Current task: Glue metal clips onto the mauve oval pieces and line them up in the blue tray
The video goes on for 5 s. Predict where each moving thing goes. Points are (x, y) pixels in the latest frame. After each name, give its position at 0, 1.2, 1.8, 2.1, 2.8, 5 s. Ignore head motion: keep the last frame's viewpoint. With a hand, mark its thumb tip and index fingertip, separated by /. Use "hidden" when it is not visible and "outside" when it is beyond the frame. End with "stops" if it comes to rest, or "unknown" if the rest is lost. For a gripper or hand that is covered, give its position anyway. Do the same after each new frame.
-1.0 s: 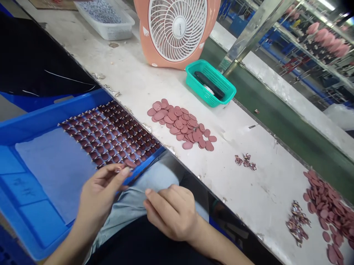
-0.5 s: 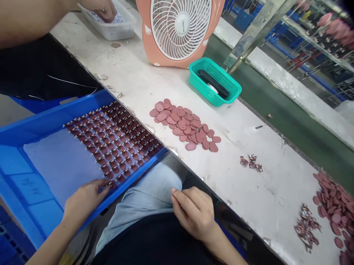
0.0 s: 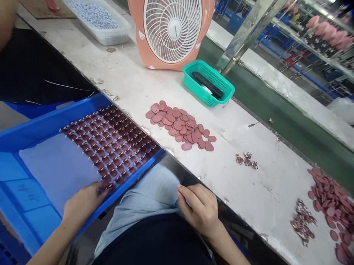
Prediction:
translucent glue bottle: (236, 133) (217, 178) (223, 186) (256, 200) (260, 232) (243, 162)
mauve oval with clip attached: (109, 187) (123, 186) stops
mauve oval piece: hidden (194, 184) (187, 191) (184, 182) (190, 192) hidden
left hand: (110, 183)/(109, 188) (196, 186)/(192, 180) (187, 189)/(192, 183) (184, 182)/(184, 173) (194, 201)/(188, 181) unknown
right hand: (181, 192)/(178, 188) (198, 192)/(204, 172) (221, 184)/(216, 171) (246, 205)/(244, 182) (257, 256)/(236, 203) (243, 168)/(228, 153)

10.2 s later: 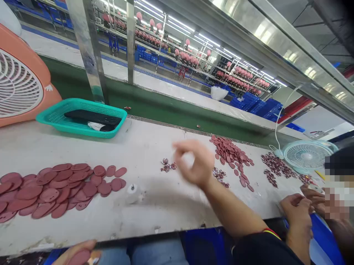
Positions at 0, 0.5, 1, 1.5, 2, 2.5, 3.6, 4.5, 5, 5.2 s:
translucent glue bottle: (133, 194) (133, 194) (133, 194) (133, 194) (133, 194) (133, 194) (133, 194) (135, 200) outside outside
right hand: (165, 150)/(169, 143) (190, 119)/(193, 118) (144, 119)/(147, 116) (166, 150)/(168, 149) unknown

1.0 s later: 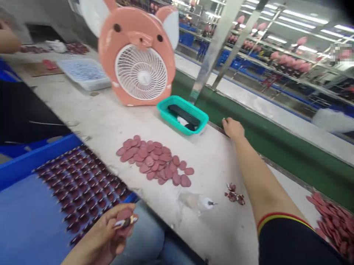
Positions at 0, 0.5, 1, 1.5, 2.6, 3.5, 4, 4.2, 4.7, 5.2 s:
translucent glue bottle: (195, 202) (195, 202) (195, 202) (195, 202) (195, 202) (201, 207) (158, 245) (151, 252) outside outside
mauve oval piece: (124, 218) (107, 258) outside (107, 234) (16, 183) (27, 181) stops
small metal clip: (126, 222) (106, 261) outside (87, 252) (13, 181) (25, 179) stops
mauve oval piece: hidden hidden hidden hidden hidden hidden (133, 246) (125, 257) (99, 245) outside
left hand: (117, 223)/(127, 210) outside/(116, 243) outside (86, 264)/(91, 255) (28, 172)/(20, 181) (124, 161)/(128, 159) (130, 251)/(133, 259) outside/(129, 243) (90, 246)/(115, 224) outside/(124, 247)
right hand: (220, 124)/(223, 122) (250, 176)/(248, 173) outside (91, 263)/(84, 255) unknown

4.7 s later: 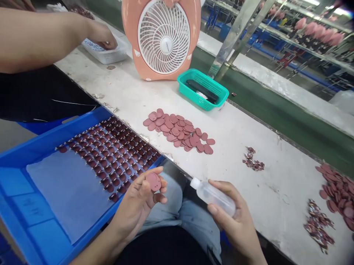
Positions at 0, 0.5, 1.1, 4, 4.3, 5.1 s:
translucent glue bottle: (215, 198) (232, 231) (226, 230) (231, 158) stops
mauve oval piece: (153, 182) (167, 195) (168, 197) (188, 183) (190, 206) (189, 209)
small metal clip: hidden hidden hidden (285, 145) (211, 202) (200, 212)
left hand: (149, 180)/(160, 171) (166, 199)/(171, 185) (168, 201)/(173, 187) (189, 181)/(187, 178) (191, 200)/(192, 208) (192, 201)/(192, 213)
right hand: (210, 202)/(212, 186) (237, 253)/(219, 209) (219, 245)/(214, 207) (280, 148)/(277, 144) (209, 213)/(209, 204) (203, 220)/(200, 213)

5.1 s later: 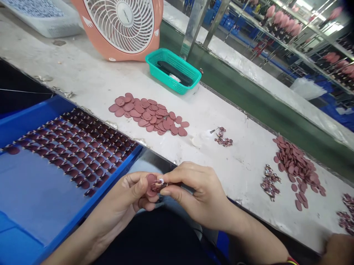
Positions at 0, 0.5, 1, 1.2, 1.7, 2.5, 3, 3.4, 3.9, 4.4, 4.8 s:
mauve oval piece: (152, 185) (153, 184) (152, 184) (152, 184) (152, 187) (146, 188) (145, 184) (144, 184) (134, 187) (120, 187) (113, 160)
small metal clip: (159, 185) (158, 184) (156, 185) (156, 186) (154, 194) (149, 196) (147, 192) (146, 191) (137, 187) (123, 188) (103, 169)
left hand: (152, 176)/(157, 188) (152, 177)/(158, 187) (152, 175)/(156, 191) (151, 176)/(156, 191) (151, 183)/(157, 197) (146, 181)/(156, 186) (145, 177)/(151, 193) (144, 176)/(150, 191) (132, 181)/(140, 187) (114, 177)/(131, 187) (106, 176)/(101, 174)
right hand: (161, 191)/(158, 185) (163, 189)/(157, 185) (162, 188)/(153, 183) (161, 189)/(152, 184) (161, 197)/(152, 190) (153, 195)/(147, 191) (152, 193)/(144, 189) (150, 192)/(143, 188) (138, 200)/(134, 180) (124, 196)/(117, 185) (113, 175)/(108, 166)

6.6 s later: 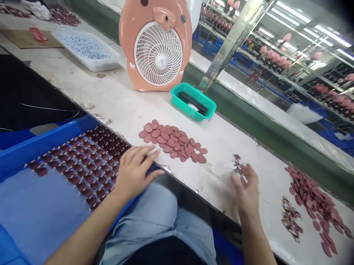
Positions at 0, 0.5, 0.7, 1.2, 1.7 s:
translucent glue bottle: (222, 169) (221, 176) (200, 197) (209, 202) (242, 240)
mauve oval piece: hidden (176, 185) (187, 214) (158, 201) (167, 208)
left hand: (157, 169)/(155, 152) (166, 184)/(175, 186) (182, 224)/(187, 213) (156, 202)/(159, 189) (166, 211)/(166, 195)
right hand: (232, 174)/(247, 165) (212, 179)/(209, 175) (187, 209)/(186, 192) (206, 207)/(209, 188) outside/(232, 218)

